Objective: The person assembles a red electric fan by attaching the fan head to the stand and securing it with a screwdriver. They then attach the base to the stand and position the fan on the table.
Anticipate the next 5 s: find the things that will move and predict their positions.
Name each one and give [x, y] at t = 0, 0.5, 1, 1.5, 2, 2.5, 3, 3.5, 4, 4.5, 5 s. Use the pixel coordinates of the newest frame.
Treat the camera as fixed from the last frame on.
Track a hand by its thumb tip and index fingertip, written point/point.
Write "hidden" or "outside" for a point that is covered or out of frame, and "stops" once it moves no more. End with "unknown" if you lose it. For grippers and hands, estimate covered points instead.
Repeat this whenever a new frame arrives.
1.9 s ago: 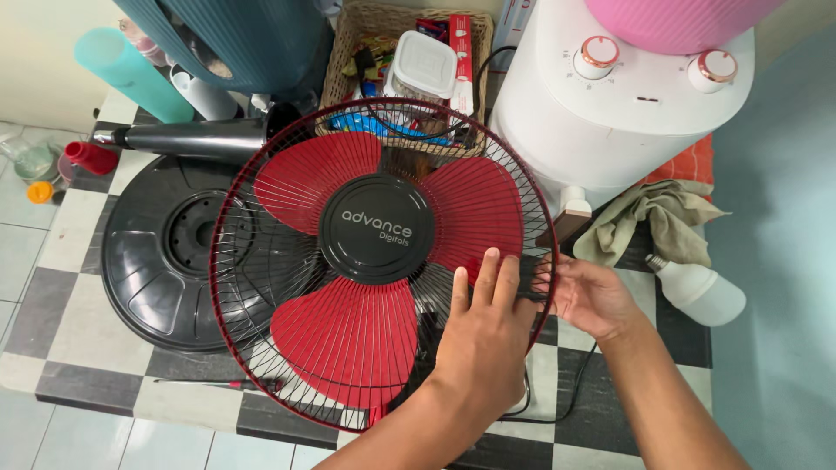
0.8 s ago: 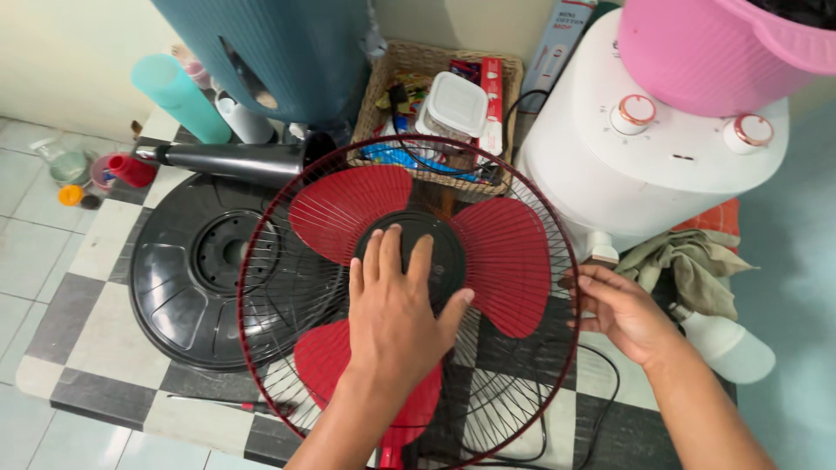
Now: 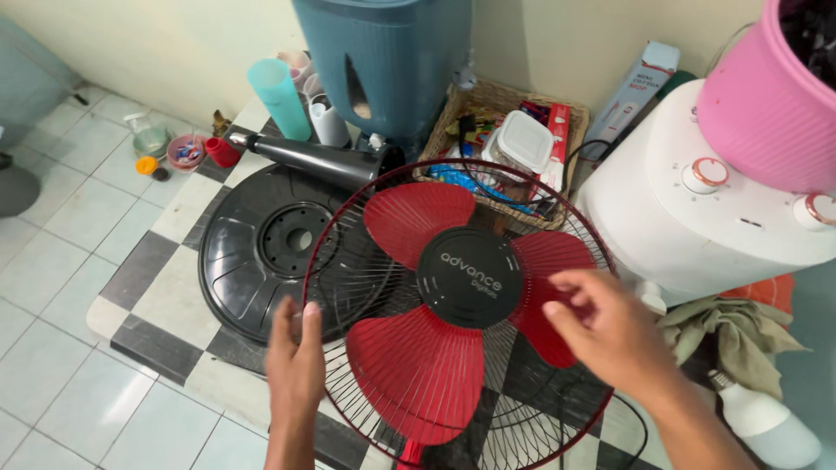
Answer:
red electric fan head with wire grille: [470, 278] [474, 272] [481, 274] [476, 276] [476, 277] [477, 274] [472, 267] [470, 261] [471, 267] stops
left hand: [313, 304]/[303, 296] [313, 347]/[345, 337] [316, 371]/[330, 346] [345, 308]/[316, 283] [376, 333]/[320, 300] [379, 355]/[328, 326] [365, 413]/[375, 395] [356, 399]/[418, 384] [411, 420]/[472, 418] [422, 423]/[446, 440] [424, 437]/[428, 441]
right hand: [552, 310]/[559, 283] [453, 252]/[475, 210] [489, 209]/[500, 190] [615, 354]/[630, 343] [608, 334]/[611, 326] [615, 308]/[608, 291] [608, 321]/[609, 316] [600, 335]/[618, 327] [467, 443]/[482, 401] [477, 448]/[504, 461] [477, 441]/[491, 455]

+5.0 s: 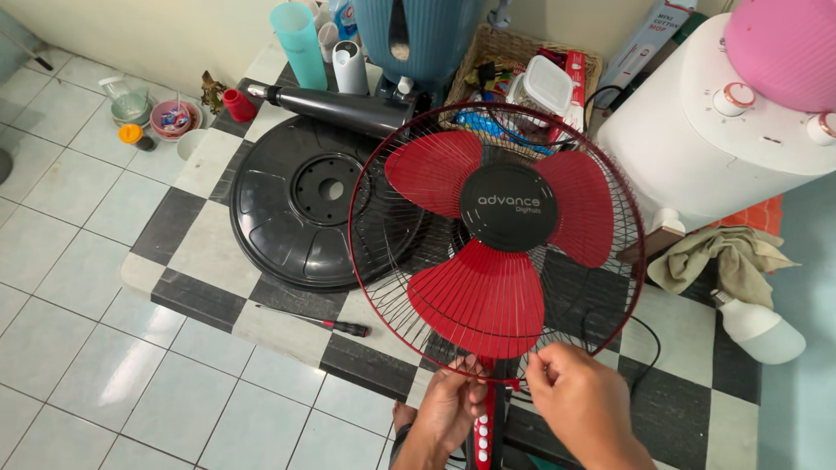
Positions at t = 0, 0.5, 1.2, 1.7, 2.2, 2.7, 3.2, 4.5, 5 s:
red electric fan head with wire grille: [508, 208] [503, 204] [491, 203] [486, 207] [479, 204] [487, 199] [493, 197] [503, 211] [500, 218]
left hand: [469, 365]/[473, 368] [472, 361]/[475, 363] [365, 286]/[377, 282] [375, 289]/[382, 286] [357, 285]/[365, 280] [347, 192]/[361, 196] [352, 190]/[359, 195] [363, 163]/[373, 169] [458, 104]/[456, 102]
right hand: [531, 356]/[545, 366] [529, 352]/[543, 360] [387, 284]/[390, 275] [377, 284]/[383, 279] [374, 261]/[382, 258] [432, 141]/[433, 123] [408, 122]/[416, 117] [494, 103]/[493, 102] [529, 106]/[523, 108]

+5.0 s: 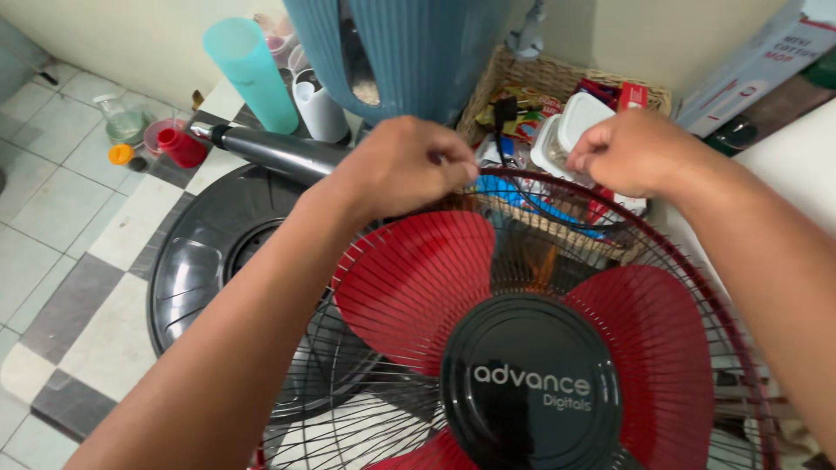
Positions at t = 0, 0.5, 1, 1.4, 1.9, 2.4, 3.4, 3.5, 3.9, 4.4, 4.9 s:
red electric fan head with wire grille: [529, 384] [527, 389] [538, 395] [556, 400] [543, 441] [543, 441] [543, 441] [543, 441] [549, 454] outside outside
screwdriver with red and black handle: [257, 459] [257, 459] [257, 459] [257, 459] [257, 459] outside outside outside outside outside outside
left hand: [467, 173]/[466, 166] [503, 212]/[486, 193] [398, 256]/[390, 204] [290, 343]/[291, 304] outside outside/[282, 462] outside outside outside outside outside
right hand: [581, 164]/[572, 164] [578, 189]/[573, 200] [660, 245]/[636, 232] [770, 423]/[767, 361] outside outside outside outside outside outside outside

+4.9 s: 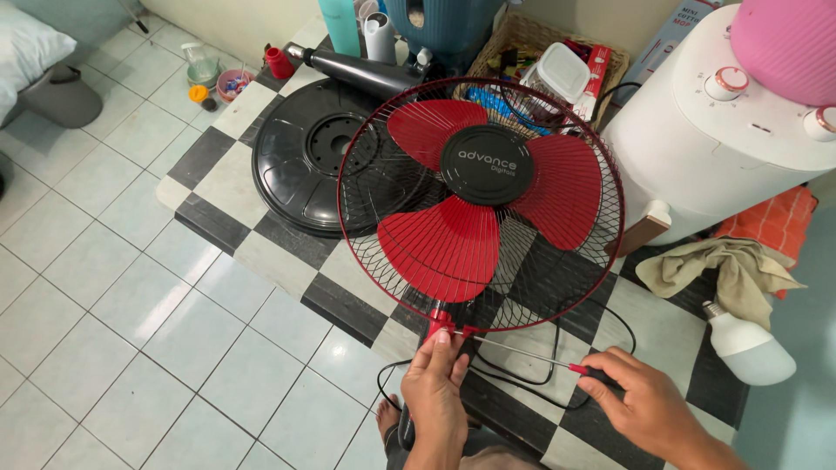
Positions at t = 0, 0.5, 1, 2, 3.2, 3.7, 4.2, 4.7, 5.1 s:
screwdriver with red and black handle: [556, 363] [557, 353] [560, 344] [554, 349] [558, 344] [556, 348] stops
right hand: [578, 382]/[583, 365] [590, 373]/[595, 357] [602, 366]/[605, 350] [597, 374]/[600, 355] [602, 361]/[600, 358] [602, 365]/[599, 368] [597, 368]/[604, 379] [599, 372]/[600, 379] [589, 380]/[594, 376]

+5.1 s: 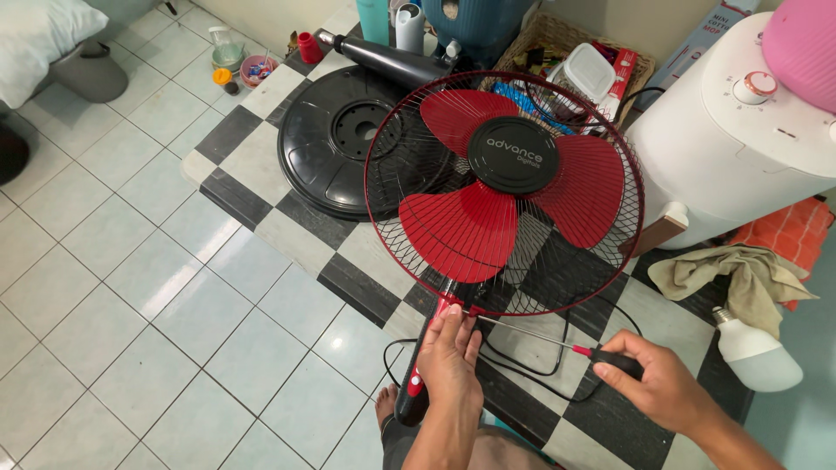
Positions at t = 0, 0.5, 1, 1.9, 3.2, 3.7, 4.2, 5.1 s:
screwdriver with red and black handle: [562, 343] [559, 344] [551, 350] [550, 345] [548, 350] [546, 351] [547, 347] [545, 355]
left hand: [454, 309]/[453, 308] [451, 308]/[450, 309] [448, 306]/[446, 305] stops
right hand: [599, 369]/[604, 366] [594, 368]/[591, 354] [581, 372]/[575, 355] [581, 370]/[583, 352] [567, 368]/[561, 362] [569, 364]/[563, 375] [565, 365]/[563, 347] [557, 370]/[558, 367]

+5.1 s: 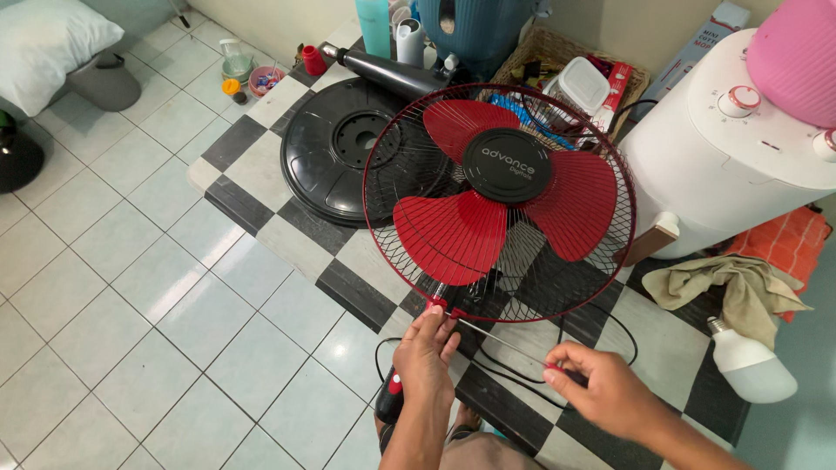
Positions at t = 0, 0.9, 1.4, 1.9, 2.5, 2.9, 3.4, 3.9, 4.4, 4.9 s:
red electric fan head with wire grille: [507, 167] [505, 165] [508, 165] [508, 166] [500, 161] [501, 171] [494, 181] [491, 191] [491, 191] [494, 180]
screwdriver with red and black handle: [537, 360] [535, 358] [542, 348] [540, 357] [634, 360] [618, 282] [602, 290] [599, 300] [599, 300] [605, 286]
left hand: [436, 309]/[437, 310] [440, 310]/[440, 310] [443, 312]/[443, 312] [444, 311]/[445, 312] [362, 248]/[355, 238] [383, 168]/[374, 178] [402, 161]/[374, 165] [396, 169]/[371, 165] [393, 169]/[371, 168] [396, 161]/[373, 166]
right hand: [548, 375]/[549, 372] [545, 366]/[549, 375] [556, 357]/[556, 350] [547, 364]/[552, 375] [622, 359]/[635, 391] [597, 267]/[586, 285] [570, 282]/[567, 286] [563, 292]/[562, 287] [567, 292]/[571, 288] [576, 278]/[576, 283]

